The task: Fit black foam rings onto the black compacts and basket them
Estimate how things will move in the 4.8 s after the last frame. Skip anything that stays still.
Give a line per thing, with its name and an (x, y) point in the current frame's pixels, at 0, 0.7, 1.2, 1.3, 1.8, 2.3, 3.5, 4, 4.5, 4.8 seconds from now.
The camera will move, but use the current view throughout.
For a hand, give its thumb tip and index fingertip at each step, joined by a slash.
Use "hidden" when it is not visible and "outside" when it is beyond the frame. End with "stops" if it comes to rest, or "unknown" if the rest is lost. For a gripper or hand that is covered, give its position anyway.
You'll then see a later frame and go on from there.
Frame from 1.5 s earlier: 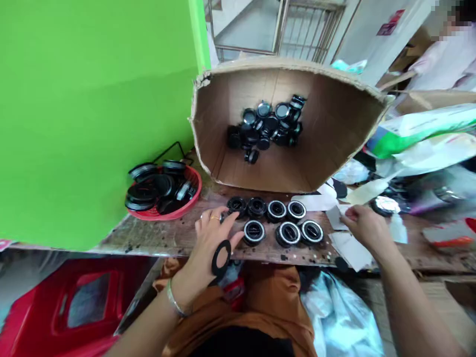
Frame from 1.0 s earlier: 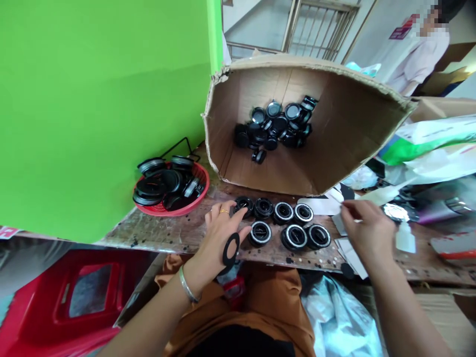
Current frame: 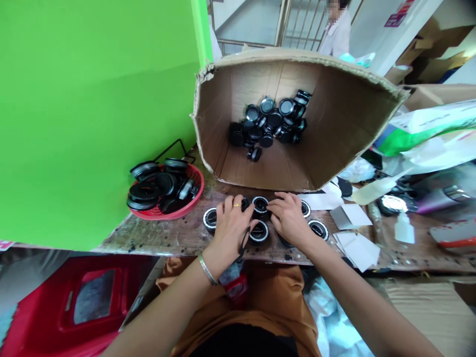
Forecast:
black foam ring: (245, 239) (229, 244) (212, 247) (210, 249) (208, 250) (216, 248) (197, 304) (222, 288) (215, 297) (196, 323)
left hand: (254, 219)/(256, 206) (246, 218)/(245, 200) (231, 221)/(226, 203) (228, 223)/(224, 205) (224, 225)/(221, 208) (229, 224)/(228, 207) (231, 266)/(231, 258) (260, 263)/(260, 270) unknown
right hand: (272, 213)/(264, 211) (357, 239)/(368, 233) (343, 213)/(347, 216) (345, 215)/(349, 219) (286, 211)/(281, 211) (244, 214)/(243, 215) (367, 251)/(364, 250) (290, 273)/(286, 275) (231, 283)/(226, 281) (223, 329)/(207, 346)

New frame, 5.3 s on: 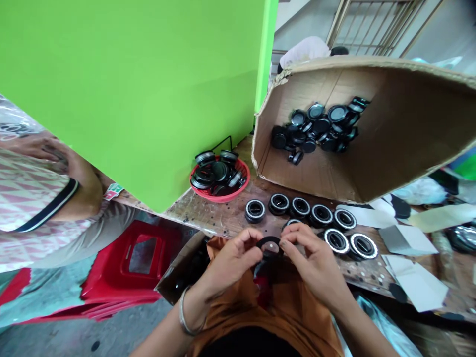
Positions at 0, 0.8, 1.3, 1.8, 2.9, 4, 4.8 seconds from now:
round black compact: (255, 210) (255, 210) (238, 223) stops
black foam ring: (270, 248) (277, 225) (250, 229) (240, 222) stops
black foam ring: hidden (241, 271) (220, 267) (207, 259) (207, 259) hidden (209, 250)
left hand: (264, 246)/(265, 245) (258, 228)/(248, 203) (241, 237)/(238, 212) (232, 222)/(230, 227) (232, 222)/(230, 226) (234, 222)/(234, 217) (242, 221)/(237, 219)
right hand: (285, 244)/(281, 252) (287, 228)/(287, 237) (259, 226)/(261, 231) (246, 220)/(250, 223) (247, 220)/(249, 220) (249, 222)/(253, 226) (238, 213)/(245, 218)

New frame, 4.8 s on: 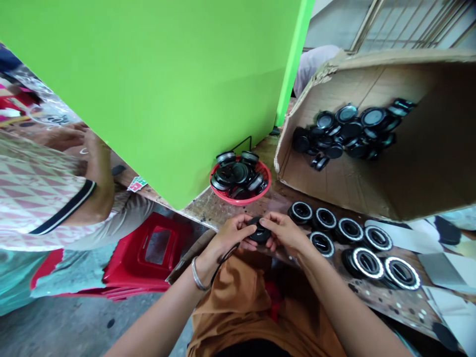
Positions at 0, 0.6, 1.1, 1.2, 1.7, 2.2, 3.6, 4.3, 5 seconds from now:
round black compact: (259, 231) (241, 171) stops
round black compact: (321, 244) (321, 244) (321, 244) (321, 244) (321, 244) (322, 240) (290, 239) (288, 240) (287, 242)
black foam ring: (259, 229) (241, 170) stops
black foam ring: (227, 254) (229, 243) (231, 232) (238, 241) (288, 299) (325, 259) (290, 237) (289, 238) (288, 242)
left hand: (262, 227)/(256, 224) (241, 171)/(236, 165) (252, 191)/(248, 192) (258, 201)/(255, 202) (263, 205)/(263, 210) (316, 251)/(322, 252) (283, 234)/(278, 238) (283, 234)/(282, 228) (280, 229)/(281, 228)
right hand: (259, 218)/(265, 223) (304, 250)/(302, 256) (293, 256)/(291, 261) (280, 257)/(277, 263) (276, 284)/(274, 295) (345, 260)/(343, 272) (302, 235)/(302, 237) (300, 238)/(307, 245) (291, 239)/(296, 238)

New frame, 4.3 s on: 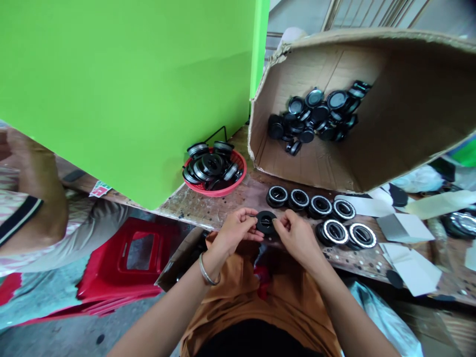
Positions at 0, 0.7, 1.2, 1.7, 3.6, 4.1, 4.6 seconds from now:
red plastic basket: (215, 173) (215, 173) (215, 173) (128, 255) (128, 284) (187, 227) (216, 170)
round black compact: (210, 165) (210, 165) (206, 167) (80, 266) hidden hidden hidden
round black compact: (266, 224) (266, 227) (264, 228) (264, 231) (178, 282) hidden hidden
black foam ring: (210, 164) (210, 164) (206, 166) (80, 264) hidden hidden hidden
black foam ring: (266, 222) (265, 226) (264, 227) (264, 229) (179, 280) hidden hidden
left hand: (260, 220)/(259, 214) (256, 215)/(257, 214) (207, 188)/(201, 181) (102, 289)/(101, 271) (133, 298)/(121, 283) (161, 240)/(171, 230) (254, 213)/(245, 204)
right hand: (275, 221)/(282, 227) (267, 223)/(272, 221) (268, 221)/(272, 222) (268, 226)/(271, 225) (189, 276)/(178, 273) (269, 267)/(262, 271) (343, 246)/(341, 235)

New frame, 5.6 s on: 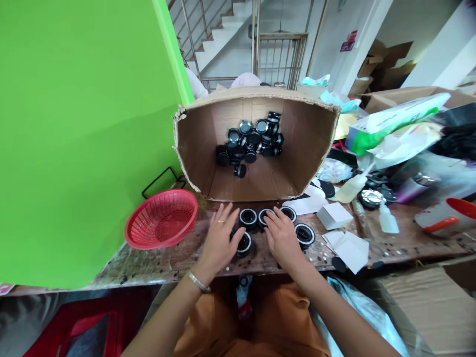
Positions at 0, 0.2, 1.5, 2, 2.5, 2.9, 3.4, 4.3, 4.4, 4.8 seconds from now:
black foam strip with white backing: (304, 206) (304, 206) (304, 206) (304, 206) (293, 205) (293, 205) (297, 201) (253, 256) (252, 257) (255, 277)
left hand: (241, 228)/(239, 209) (255, 228)/(252, 210) (307, 240)/(314, 225) (306, 237)/(306, 212) (304, 246)/(298, 217) (246, 249)/(241, 217) (241, 247)/(229, 222) (249, 240)/(248, 237) (250, 241)/(249, 238) (260, 250)/(259, 247)
right hand: (267, 228)/(261, 218) (266, 230)/(259, 217) (335, 216)/(340, 208) (334, 215)/(343, 204) (300, 210)/(292, 200) (297, 212)/(290, 199) (301, 204)/(299, 204) (257, 235)/(254, 233) (256, 237)/(252, 235) (265, 239)/(262, 246)

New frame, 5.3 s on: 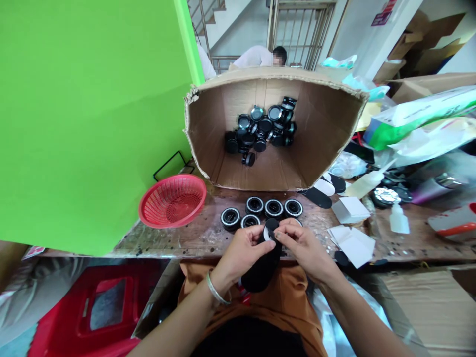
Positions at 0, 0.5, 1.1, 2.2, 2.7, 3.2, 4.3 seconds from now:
black foam strip with white backing: (262, 260) (265, 236) (246, 250) (258, 255) (244, 236) (243, 235) (274, 229)
black foam ring: (271, 230) (234, 244) (221, 254) (224, 243) (210, 234) (212, 235) (244, 250)
black foam ring: hidden hidden hidden (261, 236) (270, 263) (215, 262) (242, 284)
left hand: (281, 246)/(282, 238) (268, 230)/(267, 237) (256, 238)/(259, 233) (257, 223)/(257, 236) (245, 215)/(243, 221) (241, 215)/(239, 215) (285, 235)/(278, 233)
right hand: (275, 231)/(273, 239) (256, 255)/(240, 249) (258, 233)/(257, 234) (267, 241)/(264, 247) (264, 260)/(270, 265) (243, 250)/(249, 228) (286, 248)/(280, 251)

